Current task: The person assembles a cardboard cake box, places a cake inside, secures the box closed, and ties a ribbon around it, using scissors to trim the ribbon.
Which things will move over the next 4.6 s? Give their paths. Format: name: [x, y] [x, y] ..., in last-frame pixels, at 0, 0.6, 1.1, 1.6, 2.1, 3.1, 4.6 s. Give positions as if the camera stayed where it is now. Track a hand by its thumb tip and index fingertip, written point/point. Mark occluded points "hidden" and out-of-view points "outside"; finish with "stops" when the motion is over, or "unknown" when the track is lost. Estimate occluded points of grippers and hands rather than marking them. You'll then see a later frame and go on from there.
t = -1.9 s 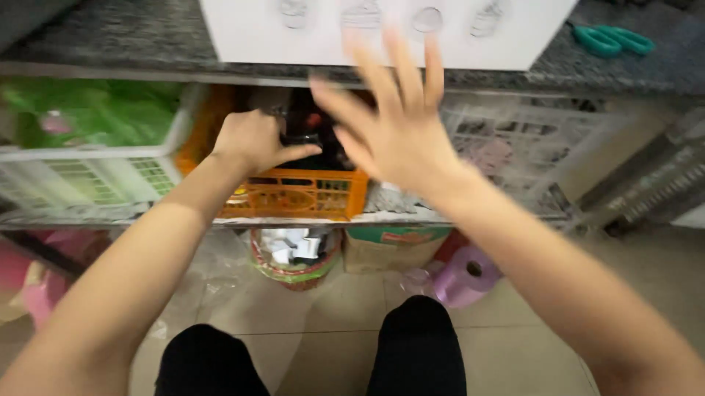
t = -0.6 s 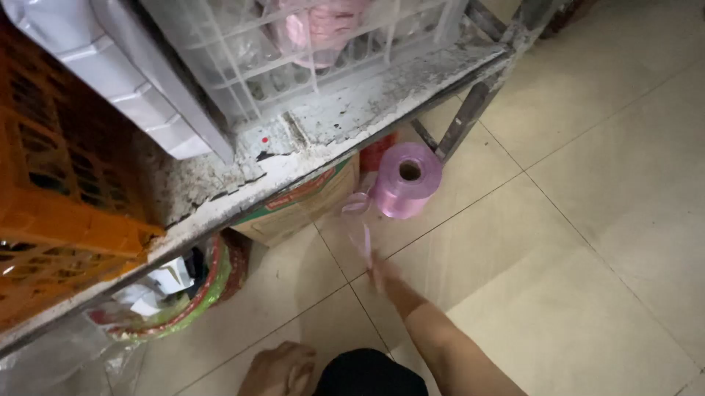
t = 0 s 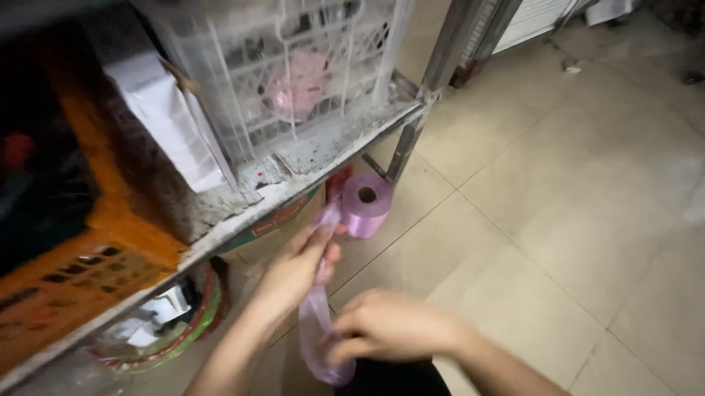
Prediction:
pink ribbon strip: [316, 297] [301, 257] hidden hidden [90, 150] hidden outside
left hand: [323, 237]/[343, 241] [229, 298]/[264, 348] unknown
right hand: [335, 359]/[337, 339] [282, 215]/[276, 211] unknown

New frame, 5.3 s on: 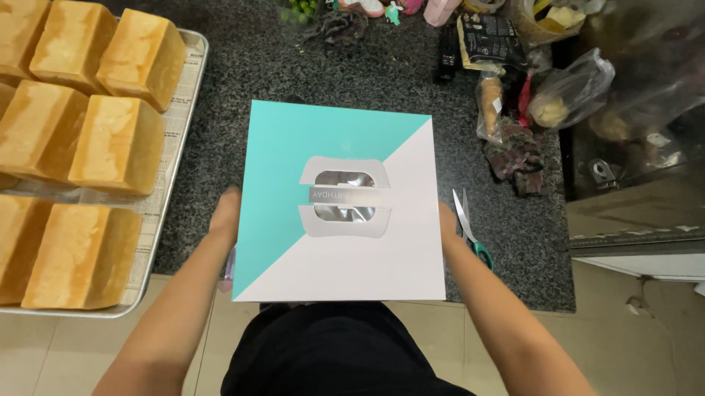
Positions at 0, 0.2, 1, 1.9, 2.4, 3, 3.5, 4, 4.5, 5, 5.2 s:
pink ribbon strip: [229, 267] [230, 211] [194, 199] [400, 194] [382, 175] [379, 209] [375, 199] [355, 192] [346, 201] [347, 204] [360, 214]
left hand: [253, 202]/[246, 201] [227, 213]/[219, 216] [68, 138]/[62, 161] [360, 197]/[378, 172] [367, 175]/[372, 192] [374, 199]/[366, 197] [359, 189]/[362, 187] [340, 164]/[340, 161] [296, 172]/[294, 163] [348, 180]/[354, 199] [347, 218]/[353, 213]
right hand: [416, 210]/[421, 211] [441, 212]/[446, 213] [597, 142]/[580, 160] [344, 221]/[339, 220] [382, 190]/[388, 175] [366, 229]/[358, 233] [391, 237]/[391, 219] [373, 252]/[367, 232] [373, 257]/[367, 236] [362, 250]/[364, 244] [363, 234]/[368, 232]

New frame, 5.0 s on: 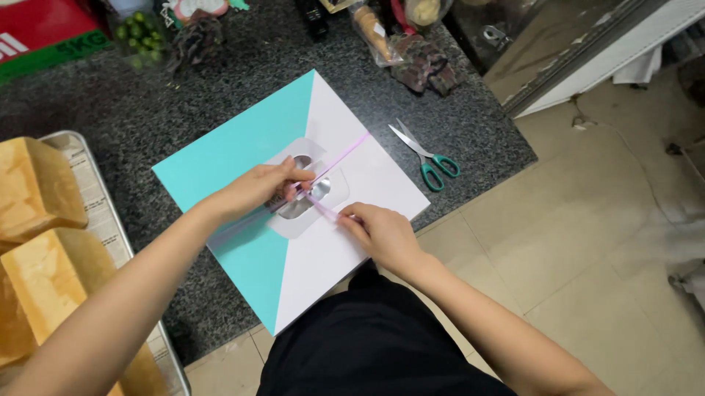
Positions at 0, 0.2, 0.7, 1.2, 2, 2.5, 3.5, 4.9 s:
pink ribbon strip: [308, 191] [324, 193] [317, 170] [307, 174] [298, 178] [300, 184] stops
left hand: [296, 170]/[313, 183] [315, 203]/[318, 196] [304, 172]/[312, 171] [293, 178]/[309, 161] [285, 169]/[289, 149] [262, 154]/[261, 152] [284, 139]/[278, 160] [268, 118]/[265, 118]
right hand: [343, 222]/[343, 215] [335, 208]/[340, 203] [314, 181]/[322, 183] [308, 186]/[314, 192] [320, 206]/[321, 189] [335, 224]/[335, 217] [333, 229]/[337, 224] [344, 235]/[335, 226]

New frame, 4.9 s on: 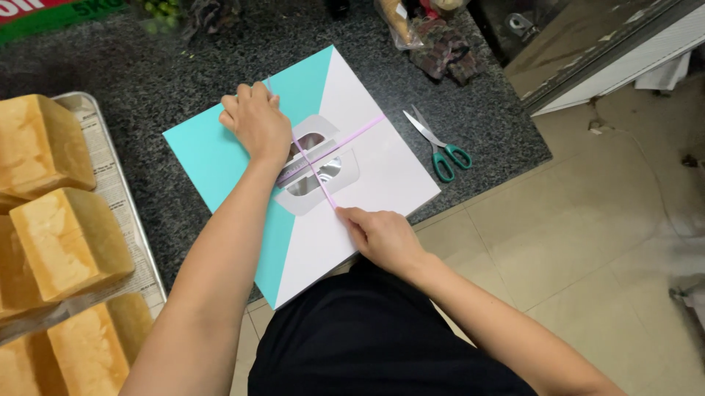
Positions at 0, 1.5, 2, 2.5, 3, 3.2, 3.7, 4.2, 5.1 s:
pink ribbon strip: [310, 165] [309, 164] [311, 170] [314, 177] [295, 187] [303, 195] [310, 191] [322, 208] [311, 159]
left hand: [275, 98]/[272, 98] [273, 91]/[266, 93] [209, 140]/[217, 145] [335, 258]/[340, 232] [343, 301]/[358, 270] [359, 301]/[370, 274] [347, 279]/[352, 262] [345, 275]/[347, 261] [339, 263]/[344, 255]
right hand: [348, 222]/[340, 213] [357, 236]/[347, 220] [368, 240]/[356, 227] [373, 264]/[357, 256] [373, 291]/[365, 296] [369, 296]/[362, 301] [377, 283]/[370, 286] [456, 267]/[458, 284] outside/[244, 13]

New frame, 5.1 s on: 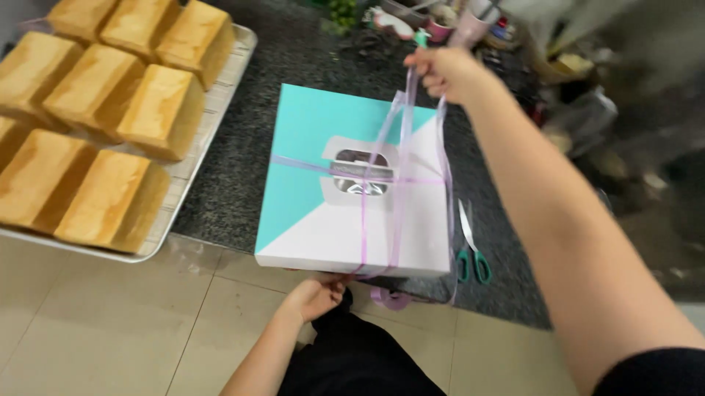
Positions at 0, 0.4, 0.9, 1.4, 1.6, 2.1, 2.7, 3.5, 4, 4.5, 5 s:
pink ribbon strip: [380, 181] [371, 178] [376, 184] [346, 239] [331, 230] [323, 243] [324, 245] [323, 270] [292, 256] [301, 265] [325, 243]
green-handled scissors: [470, 244] [470, 244] [470, 244] [470, 244] [470, 244] [466, 253] [437, 377] [409, 335] [423, 347] [416, 360] [463, 357]
left hand: [337, 275]/[345, 273] [340, 271]/[346, 270] [308, 294]/[316, 286] [439, 345]/[454, 317] [441, 343]/[442, 327] [421, 332]/[419, 325] [401, 333]/[396, 326] outside/[295, 394] [222, 317]/[219, 307] [362, 347]/[364, 311] [450, 357]/[446, 358]
right hand: [417, 55]/[412, 63] [373, 81]/[370, 87] [452, 129]/[442, 138] [435, 320]/[424, 320] [439, 325]/[430, 334] [458, 272]/[468, 266] outside/[456, 384] [390, 360]/[419, 345] [414, 371]/[432, 356] outside/[431, 380] outside/[482, 372]

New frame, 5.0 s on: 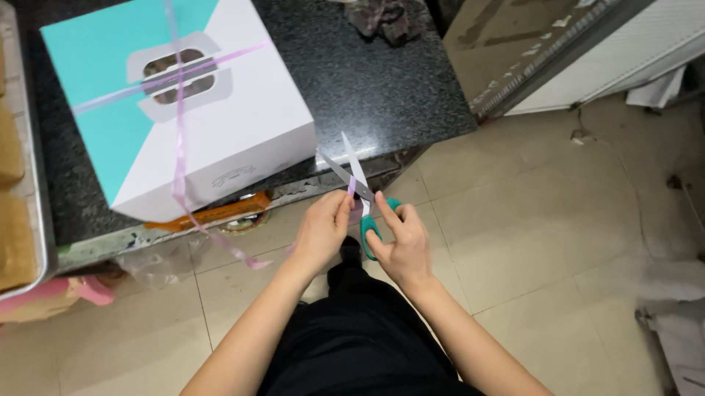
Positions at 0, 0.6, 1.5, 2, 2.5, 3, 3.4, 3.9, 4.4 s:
teal and white cake box: [180, 99] [180, 99] [180, 99] [180, 102] [182, 115] [190, 122] stops
pink ribbon strip: [181, 176] [177, 150] [174, 105] stops
green-handled scissors: [366, 195] [413, 150] [395, 84] [390, 90] stops
left hand: [349, 200]/[349, 204] [350, 153]/[348, 163] [342, 76]/[338, 66] [136, 123]/[150, 97] [162, 135]/[152, 113] [183, 149]/[156, 121] [134, 129]/[134, 113] [118, 111]/[91, 95] [119, 106]/[85, 86]
right hand: [371, 231]/[378, 193] [420, 169]/[426, 142] [391, 98]/[395, 96] [217, 87]/[211, 72] [180, 136]/[174, 101] [183, 145]/[183, 111] [188, 109]/[187, 93] [188, 81]/[207, 79] [189, 84]/[204, 79]

